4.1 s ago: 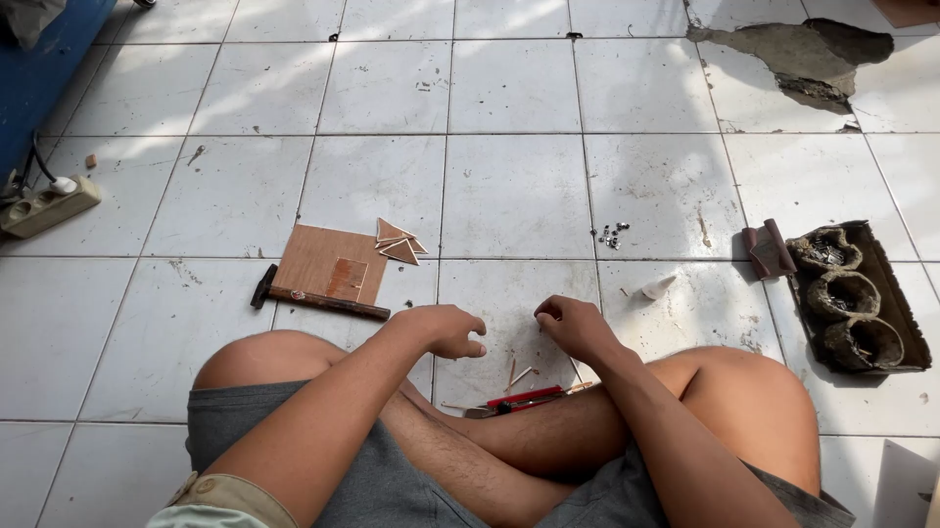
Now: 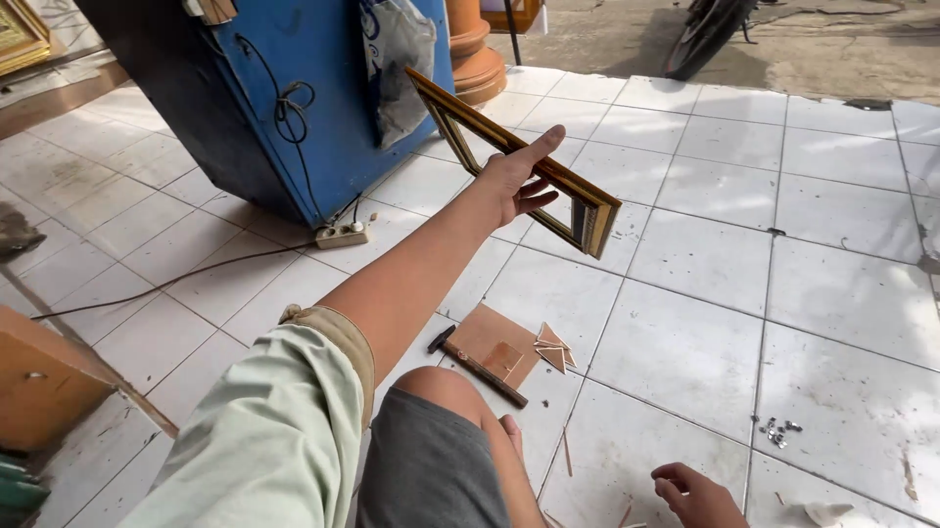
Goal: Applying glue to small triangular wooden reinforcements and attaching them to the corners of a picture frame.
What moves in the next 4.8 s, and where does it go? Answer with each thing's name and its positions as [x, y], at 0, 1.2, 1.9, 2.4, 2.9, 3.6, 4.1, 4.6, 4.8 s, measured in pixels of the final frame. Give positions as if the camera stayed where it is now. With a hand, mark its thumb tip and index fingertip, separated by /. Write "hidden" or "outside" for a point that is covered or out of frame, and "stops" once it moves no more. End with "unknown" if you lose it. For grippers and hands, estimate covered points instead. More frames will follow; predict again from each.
wooden picture frame: [514, 164] [625, 265] [629, 257] stops
small plywood triangle: hidden [532, 294] hidden hidden hidden [637, 344] [630, 347] stops
left hand: [558, 131]/[542, 159] [614, 309]/[579, 303] [548, 297]/[536, 287] [573, 339]/[571, 324] [596, 373]/[612, 353] [611, 331]/[622, 331] [615, 333]/[619, 331] stops
right hand: [659, 484]/[656, 485] [643, 354]/[623, 363] [627, 369]/[634, 371] [632, 373]/[638, 369] [618, 358]/[619, 356] [635, 349]/[646, 360] [637, 345]/[646, 357] [634, 346]/[641, 341] [633, 343]/[651, 333]

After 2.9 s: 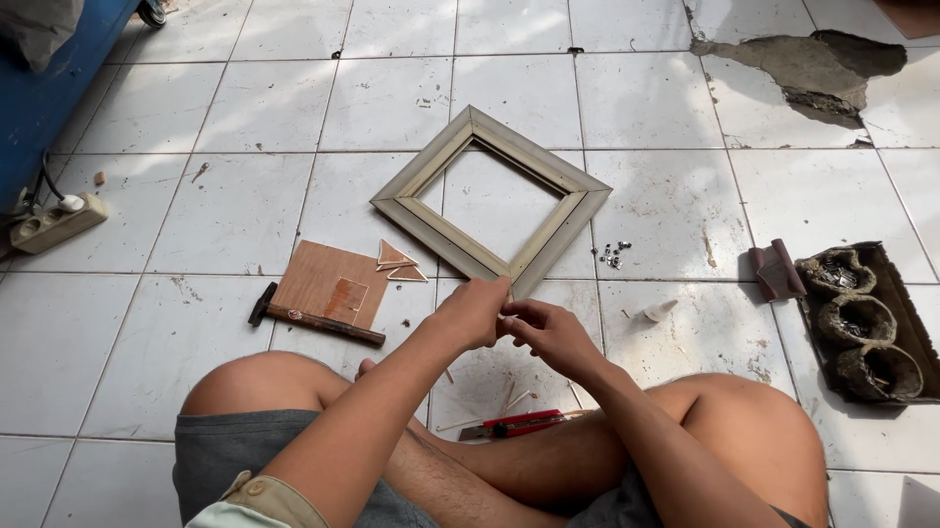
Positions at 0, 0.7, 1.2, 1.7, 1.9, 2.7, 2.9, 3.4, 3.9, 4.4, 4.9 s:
left hand: [487, 341]/[498, 312] [492, 284]/[502, 281] [496, 285]/[499, 281] [496, 291]/[496, 281] [494, 289]/[494, 284] [498, 289]/[500, 284] [499, 291]/[499, 288] [494, 287]/[499, 283] [502, 283]/[501, 276] [511, 299]/[505, 289] [509, 294]/[502, 281]
right hand: [504, 322]/[505, 313] [520, 296]/[534, 302] [521, 292]/[533, 299] [518, 293]/[523, 284] [517, 291]/[531, 273] [524, 290]/[528, 275] [525, 290]/[527, 276] [525, 290]/[526, 276] [525, 292]/[526, 277] [570, 257]/[569, 238] [650, 331]/[672, 294]

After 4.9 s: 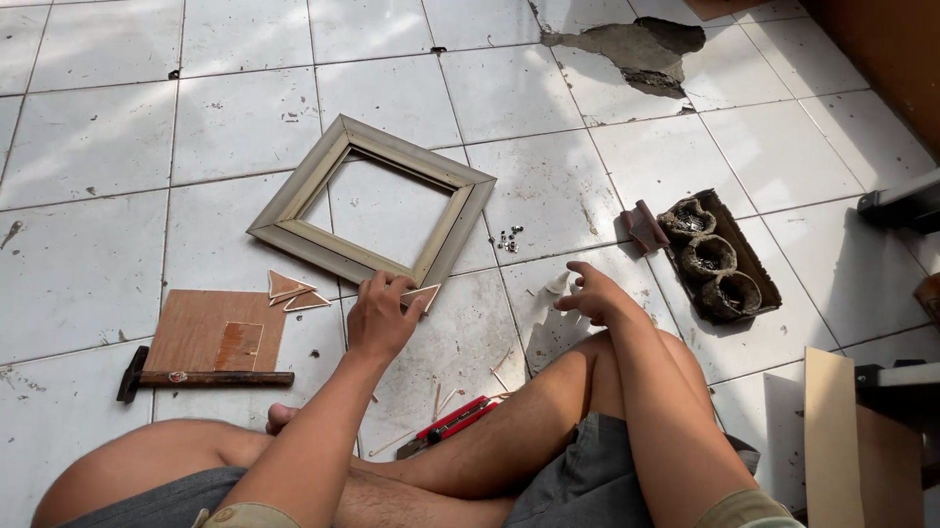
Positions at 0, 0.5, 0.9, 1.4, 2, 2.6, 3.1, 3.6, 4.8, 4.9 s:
small plywood triangle: [421, 298] [418, 298] [416, 299] [413, 299] [415, 304] [378, 278] stops
small white glue bottle: [557, 286] [501, 282] [436, 293] [452, 297] [456, 295] [438, 300] [439, 300] [441, 302] [426, 303] [425, 304]
left hand: [419, 300]/[410, 288] [453, 291]/[448, 280] [438, 293]/[439, 289] [387, 250]/[398, 257] [421, 321]/[397, 304] [397, 287]/[366, 281] stops
right hand: [558, 306]/[572, 268] [491, 292]/[493, 290] [428, 309]/[437, 316] [447, 309]/[450, 308] [445, 304]/[451, 303] [431, 313]/[445, 313] [431, 311]/[446, 313] [432, 314]/[449, 317] [416, 311]/[435, 315] [415, 310]/[434, 314]

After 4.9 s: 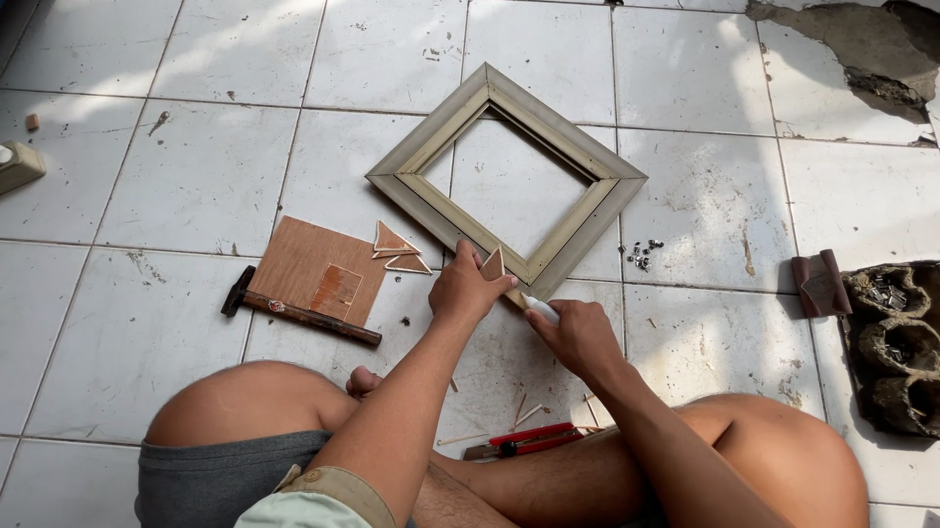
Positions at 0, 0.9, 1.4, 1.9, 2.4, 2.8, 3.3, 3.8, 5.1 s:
small plywood triangle: [493, 264] [482, 256] [476, 247] [521, 276] [526, 295] stops
small white glue bottle: [540, 309] [539, 310] [538, 311] [583, 281] [593, 273] [597, 275] [598, 274] [590, 275] [586, 274]
left hand: [510, 278]/[479, 264] [499, 268]/[471, 259] [491, 258]/[464, 246] [526, 294]/[514, 268] [532, 316]/[521, 290] [534, 318]/[524, 288] [543, 317]/[522, 285] [514, 292]/[501, 309] [511, 293]/[502, 306]
right hand: [528, 313]/[543, 320] [528, 315]/[544, 324] [528, 316]/[544, 325] [568, 281]/[563, 303] [578, 279]/[570, 283] [582, 280]/[578, 282] [583, 278]/[579, 282] [547, 283]/[576, 285] [542, 289]/[575, 281]

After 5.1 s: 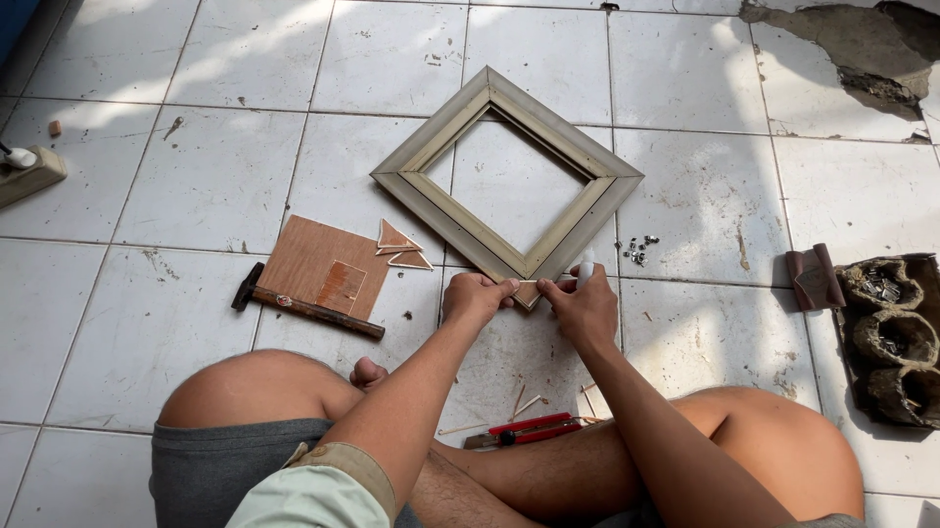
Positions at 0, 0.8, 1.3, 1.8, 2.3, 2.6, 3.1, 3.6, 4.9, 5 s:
wooden picture frame: [507, 180] [507, 180] [507, 180] [507, 180] [507, 180] [507, 180] [507, 180] [509, 182] [538, 180] [537, 179]
small plywood triangle: [526, 293] [527, 294] [528, 293] [529, 292] [527, 294] [527, 293] [527, 292] [527, 292] [501, 282] [500, 282]
small white glue bottle: [586, 268] [588, 270] [585, 268] [582, 266] [582, 268] [584, 267] [585, 270] [592, 271] [652, 257] [653, 257]
left hand: [512, 288]/[503, 301] [522, 294]/[501, 302] [521, 293]/[501, 301] [521, 294]/[504, 301] [514, 293]/[503, 300] [516, 294]/[505, 300] [513, 287]/[501, 301] [498, 265]/[501, 294] [515, 284]/[500, 289] [516, 285]/[501, 288]
right hand: [542, 283]/[575, 275] [542, 281]/[577, 278] [534, 287]/[574, 275] [534, 287]/[573, 277] [532, 288]/[570, 277] [534, 288]/[572, 276] [548, 281]/[575, 276] [561, 269]/[578, 277] [625, 236]/[641, 243] [627, 236]/[641, 242]

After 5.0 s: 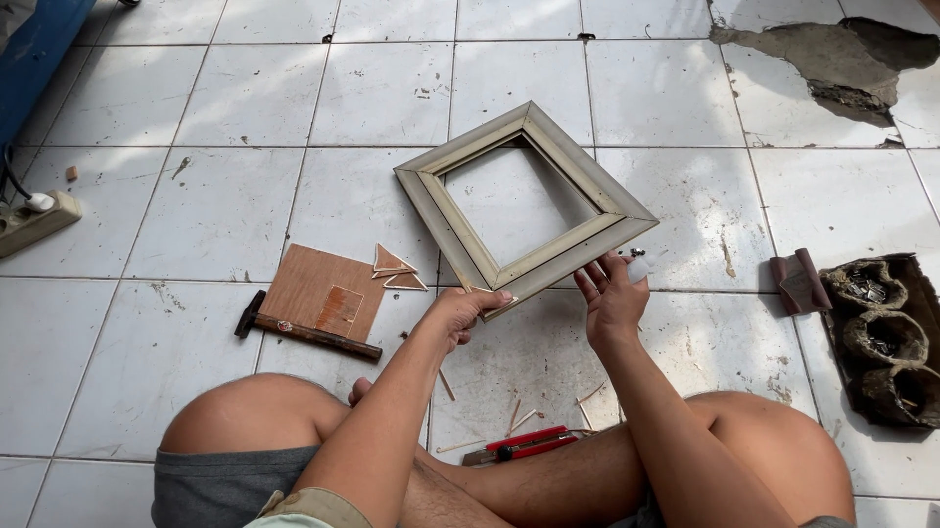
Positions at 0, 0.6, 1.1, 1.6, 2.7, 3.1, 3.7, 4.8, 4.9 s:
wooden picture frame: [521, 201] [515, 192] [500, 182] stops
small plywood triangle: [491, 301] [466, 282] [420, 253] [406, 230] [396, 208] stops
small white glue bottle: [636, 270] [623, 267] [611, 266] [600, 289] [567, 291] [555, 293] [561, 280] [549, 297] [547, 299]
left hand: [506, 302]/[492, 307] [412, 271]/[455, 283] [481, 245]/[486, 253] [495, 260]/[450, 264] [495, 274]/[489, 243] [505, 290]/[485, 269] [492, 300]/[483, 267] stops
right hand: [610, 250]/[624, 256] [602, 249]/[608, 252] [594, 261]/[592, 254] [585, 290]/[577, 289] [552, 295]/[557, 299] [542, 301]/[549, 306] [558, 285]/[544, 290] [536, 304]/[547, 306] [535, 308]/[546, 308]

